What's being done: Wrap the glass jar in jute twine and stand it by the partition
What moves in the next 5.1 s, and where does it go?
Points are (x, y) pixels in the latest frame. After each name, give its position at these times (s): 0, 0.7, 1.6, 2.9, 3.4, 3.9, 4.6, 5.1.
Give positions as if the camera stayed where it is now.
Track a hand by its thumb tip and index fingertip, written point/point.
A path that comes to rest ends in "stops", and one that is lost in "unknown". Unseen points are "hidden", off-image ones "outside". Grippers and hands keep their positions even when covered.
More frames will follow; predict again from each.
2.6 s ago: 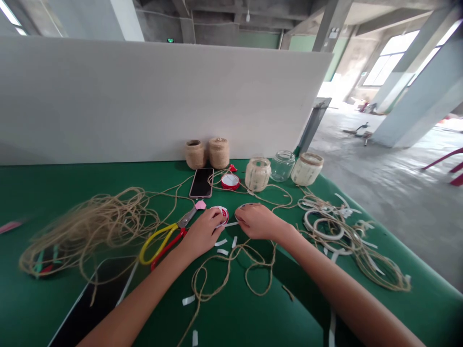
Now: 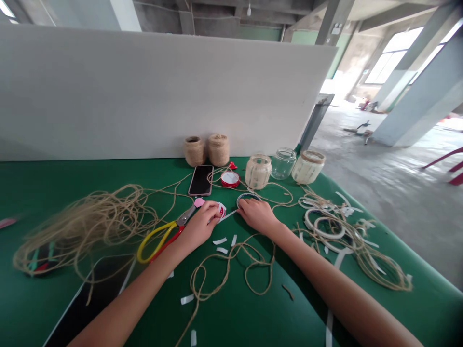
left hand: (218, 217)/(221, 220) (220, 216)/(224, 212) (215, 221)/(227, 219) (218, 216)/(227, 219) (222, 218)/(225, 220) (220, 216)/(225, 220) (219, 220)/(229, 214) (220, 215)/(226, 216)

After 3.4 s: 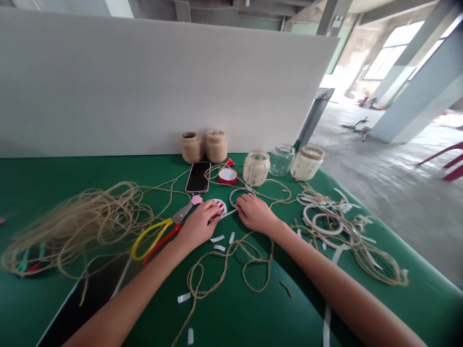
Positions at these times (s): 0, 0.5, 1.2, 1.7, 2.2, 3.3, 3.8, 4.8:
right hand: (239, 209)/(239, 208) (239, 208)/(239, 208) (237, 210)/(239, 209) (237, 209)/(238, 209) (236, 209)/(238, 209) (230, 214)/(230, 206) (223, 217)/(222, 215) (222, 217)/(221, 217)

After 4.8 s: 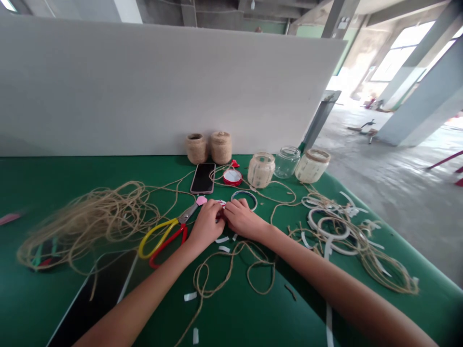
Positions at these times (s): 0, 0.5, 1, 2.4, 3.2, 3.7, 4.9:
red jar lid with white tape strips: (219, 208) (220, 209) (221, 210) (221, 210) (221, 210) (220, 210) (235, 222)
thin white double-sided tape roll: (244, 200) (244, 200) (245, 201) (247, 195) (253, 197) (257, 200) (256, 200)
left hand: (220, 216)/(225, 215) (220, 217)/(225, 217) (223, 215)/(224, 218) (222, 216)/(225, 218) (221, 216)/(225, 218) (223, 217)/(228, 212) (245, 242)/(233, 200)
right hand: (227, 218)/(226, 218) (229, 220)/(228, 220) (234, 215)/(233, 215) (247, 202)/(245, 203) (254, 203)/(250, 206) (247, 201)/(258, 212) (253, 201)/(225, 213)

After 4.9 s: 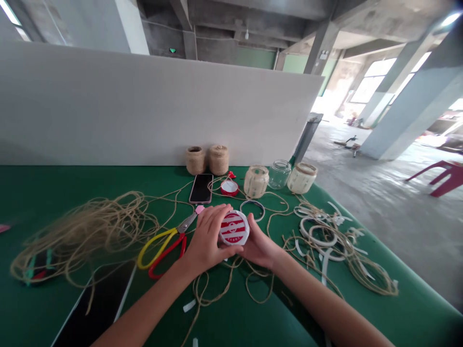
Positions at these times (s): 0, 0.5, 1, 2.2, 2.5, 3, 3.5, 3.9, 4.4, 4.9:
red jar lid with white tape strips: (234, 229) (235, 235) (235, 235) (235, 237) (237, 235) (245, 235) (240, 243) (239, 245) (238, 245) (240, 242)
left hand: (243, 249)/(231, 209) (241, 251)/(238, 215) (247, 256)/(240, 213) (245, 258)/(238, 219) (245, 256)/(236, 217) (228, 232)/(234, 227) (232, 233)/(236, 232) (232, 235)/(236, 234) (233, 233)/(235, 236) (234, 233)/(236, 230)
right hand: (250, 210)/(224, 221) (254, 219)/(227, 225) (245, 235)/(227, 227) (247, 237)/(227, 231) (259, 227)/(227, 228) (257, 215)/(233, 228) (247, 222)/(228, 236) (245, 224)/(223, 245) (244, 223)/(225, 246) (248, 221)/(227, 239)

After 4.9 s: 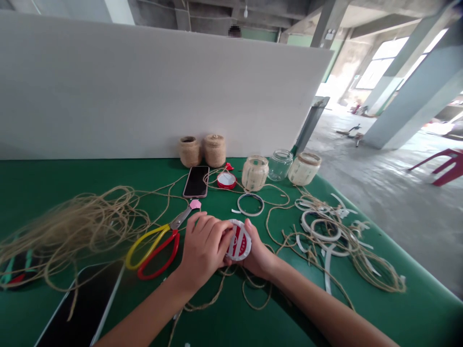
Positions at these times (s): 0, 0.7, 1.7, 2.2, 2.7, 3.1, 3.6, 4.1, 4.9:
red jar lid with white tape strips: (236, 240) (233, 244) (248, 221) (240, 231) (237, 237) stops
left hand: (230, 231)/(232, 228) (226, 230)/(227, 235) (206, 217)/(201, 226) (216, 221)/(222, 219) (226, 228)/(229, 226) (226, 229)/(229, 226) (227, 229)/(230, 227) (226, 229)/(231, 224) (227, 228)/(231, 223)
right hand: (245, 217)/(222, 237) (240, 223)/(217, 241) (261, 203)/(232, 213) (251, 209)/(225, 229) (245, 214)/(225, 238) (245, 216)/(223, 237) (244, 220)/(229, 229) (245, 215)/(224, 238) (245, 214)/(224, 236)

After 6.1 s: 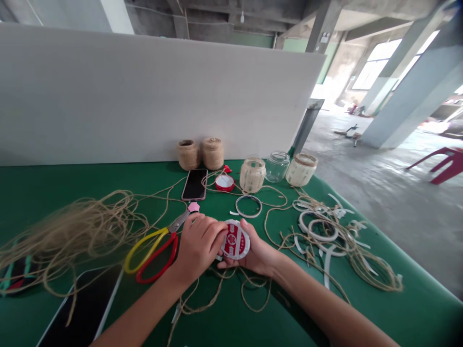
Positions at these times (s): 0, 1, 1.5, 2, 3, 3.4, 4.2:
red jar lid with white tape strips: (234, 239) (233, 240) (233, 241) (232, 244) (244, 221) (239, 230) (230, 246)
left hand: (223, 230)/(226, 227) (219, 231)/(224, 229) (221, 232)/(225, 227) (221, 232)/(222, 229) (205, 218)/(199, 227) (219, 229)/(223, 227) (229, 238)/(234, 238)
right hand: (242, 214)/(220, 241) (240, 216)/(220, 239) (238, 218)/(220, 242) (237, 218)/(218, 245) (254, 205)/(232, 218) (248, 209)/(225, 227) (236, 223)/(215, 240)

